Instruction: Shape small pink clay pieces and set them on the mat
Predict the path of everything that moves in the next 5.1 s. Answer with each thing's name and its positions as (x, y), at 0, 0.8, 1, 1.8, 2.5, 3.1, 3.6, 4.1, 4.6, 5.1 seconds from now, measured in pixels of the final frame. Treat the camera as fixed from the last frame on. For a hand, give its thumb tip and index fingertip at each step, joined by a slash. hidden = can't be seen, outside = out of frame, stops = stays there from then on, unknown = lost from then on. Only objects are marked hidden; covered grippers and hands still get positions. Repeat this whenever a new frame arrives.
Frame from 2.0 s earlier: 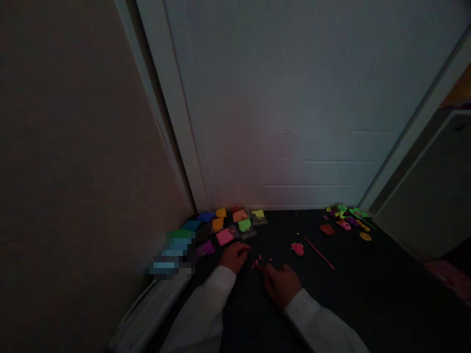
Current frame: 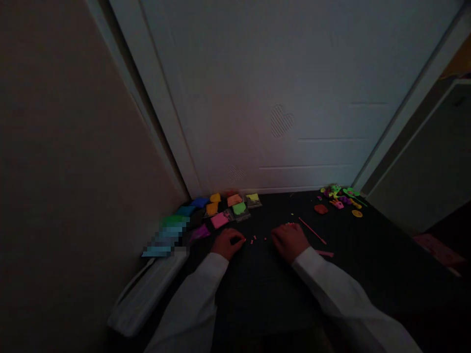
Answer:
small pink clay piece: (245, 240) (246, 236) (243, 231) (240, 229) (237, 230) (240, 229) (244, 226) (243, 231) (241, 229) (248, 239)
small pink clay piece: (252, 241) (252, 241) (252, 241) (252, 241) (252, 241) (258, 237) (268, 227) (267, 227) (270, 225) (262, 234)
left hand: (245, 242)/(245, 241) (245, 238)/(246, 236) (243, 233)/(243, 231) (237, 225)/(238, 226) (237, 225)/(237, 231) (241, 229)/(237, 229) (241, 228)/(240, 222) (243, 231)/(241, 227) (243, 230)/(242, 229) (248, 241)/(252, 238)
right hand: (279, 240)/(275, 237) (259, 242)/(256, 237) (257, 238)/(254, 234) (274, 225)/(272, 218) (257, 245)/(255, 238) (262, 237)/(260, 235) (271, 227)/(268, 228) (270, 227)/(271, 229) (273, 226)/(273, 231) (263, 235)/(265, 235)

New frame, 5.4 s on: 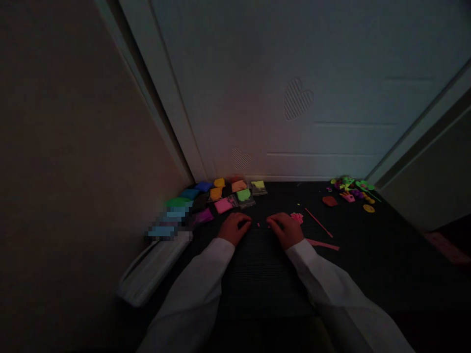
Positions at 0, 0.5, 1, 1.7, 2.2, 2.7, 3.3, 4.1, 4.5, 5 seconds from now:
small pink clay piece: (268, 220) (271, 213) (265, 219) (261, 223) (260, 226) (259, 223) (253, 221) (248, 213) (227, 204) (228, 205)
left hand: (251, 224)/(254, 221) (248, 235)/(248, 227) (249, 225)/(252, 222) (253, 222)/(256, 219) (260, 229)/(262, 230) (257, 225)/(259, 224) (253, 221)/(253, 224) (245, 216)/(247, 212) (225, 204)/(228, 207) (226, 206)/(227, 204)
right hand: (270, 221)/(268, 221) (275, 218)/(270, 214) (268, 223)/(265, 219) (266, 229)/(262, 224) (262, 232)/(260, 226) (266, 228)/(261, 222) (268, 226)/(263, 220) (269, 224)/(265, 219) (271, 223)/(268, 218) (273, 221)/(270, 216)

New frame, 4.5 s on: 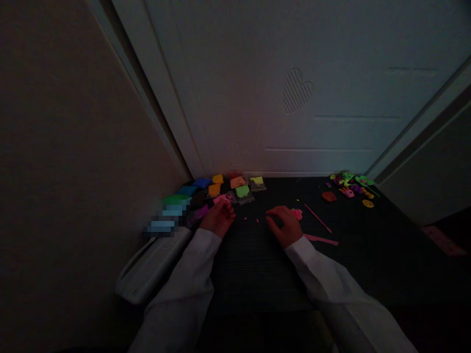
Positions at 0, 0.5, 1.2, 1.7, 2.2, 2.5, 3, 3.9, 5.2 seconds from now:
small pink clay piece: (225, 201) (226, 201) (231, 204) (229, 206) (236, 209) (240, 210) (230, 206) (255, 220) (270, 211)
left hand: (223, 200)/(226, 204) (224, 203)/(226, 201) (229, 206)/(230, 205) (229, 205)/(230, 208) (237, 212)/(237, 210) (239, 216)/(239, 208) (234, 206)/(232, 215) (253, 224)/(257, 209) (258, 223)/(258, 217)
right hand: (270, 219)/(267, 214) (273, 217)/(269, 212) (279, 213)/(275, 208) (278, 213)/(274, 209) (277, 214)/(273, 210) (277, 214)/(273, 210) (277, 213)/(273, 209) (260, 230)/(256, 220) (273, 217)/(270, 212)

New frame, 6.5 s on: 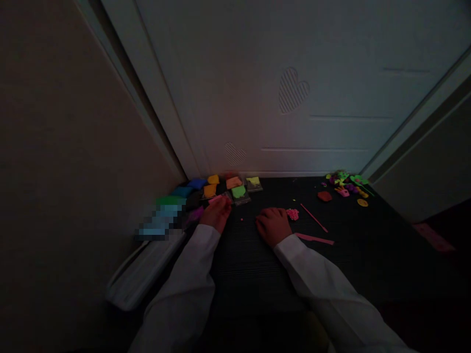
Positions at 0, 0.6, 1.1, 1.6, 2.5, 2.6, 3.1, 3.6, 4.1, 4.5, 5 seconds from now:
small pink clay piece: (266, 213) (255, 221) stops
small pink clay piece: (225, 198) (235, 208) (248, 210) (254, 218) (220, 202) (220, 202) (223, 202) (244, 216) stops
left hand: (225, 200)/(223, 198) (234, 204)/(234, 208) (245, 212)/(247, 209) (254, 217)/(252, 200) (210, 197)/(220, 196) (210, 197)/(219, 196) (216, 197)/(224, 198) (246, 222)/(246, 212) (245, 220)/(245, 212) (244, 219)/(244, 212) (242, 216)/(242, 211)
right hand: (258, 222)/(256, 219) (264, 219)/(262, 212) (265, 219)/(262, 211) (257, 226)/(256, 215) (277, 209)/(276, 206) (277, 209)/(275, 204) (271, 213)/(270, 210) (264, 220)/(261, 217) (267, 220)/(263, 218) (265, 222)/(267, 226) (279, 210)/(279, 216)

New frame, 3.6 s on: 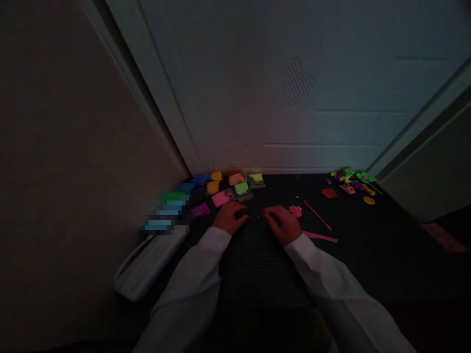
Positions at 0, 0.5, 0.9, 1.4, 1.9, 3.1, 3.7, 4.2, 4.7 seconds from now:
small pink clay piece: (247, 213) (246, 213) (245, 212) (244, 210) (255, 216) (221, 196) (226, 196) (222, 197) (222, 192)
left hand: (248, 218)/(249, 209) (247, 216)/(247, 209) (246, 215)/(246, 209) (244, 213)/(245, 207) (251, 214)/(255, 216) (217, 194)/(220, 194) (226, 197)/(225, 192) (223, 195)/(225, 196) (223, 197)/(221, 189)
right hand: (267, 217)/(264, 213) (270, 217)/(267, 214) (268, 219)/(270, 223) (283, 207)/(283, 212) (265, 221)/(263, 215) (277, 212)/(272, 204) (276, 213)/(270, 205) stops

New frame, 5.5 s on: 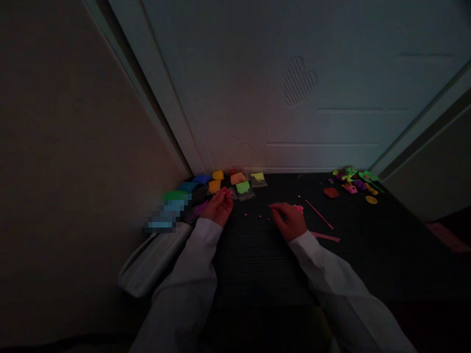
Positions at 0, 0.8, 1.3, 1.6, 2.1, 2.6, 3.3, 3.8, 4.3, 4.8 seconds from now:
small pink clay piece: (224, 192) (258, 214) (256, 212) (246, 204) (225, 197) (227, 196) (238, 203) (253, 211) (246, 205) (248, 213)
left hand: (224, 195)/(224, 189) (259, 217)/(257, 218) (253, 211)/(256, 214) (244, 202)/(246, 208) (222, 194)/(225, 198) (223, 195)/(225, 198) (238, 198)/(240, 205) (254, 211)/(254, 218) (246, 206)/(246, 206) (249, 214)/(248, 207)
right hand: (276, 212)/(269, 207) (261, 224)/(259, 213) (265, 221)/(263, 220) (266, 223)/(269, 224) (262, 225)/(265, 225) (259, 229)/(261, 226) (265, 218)/(265, 219) (269, 214)/(267, 215) (273, 212)/(273, 208) (265, 224)/(262, 219)

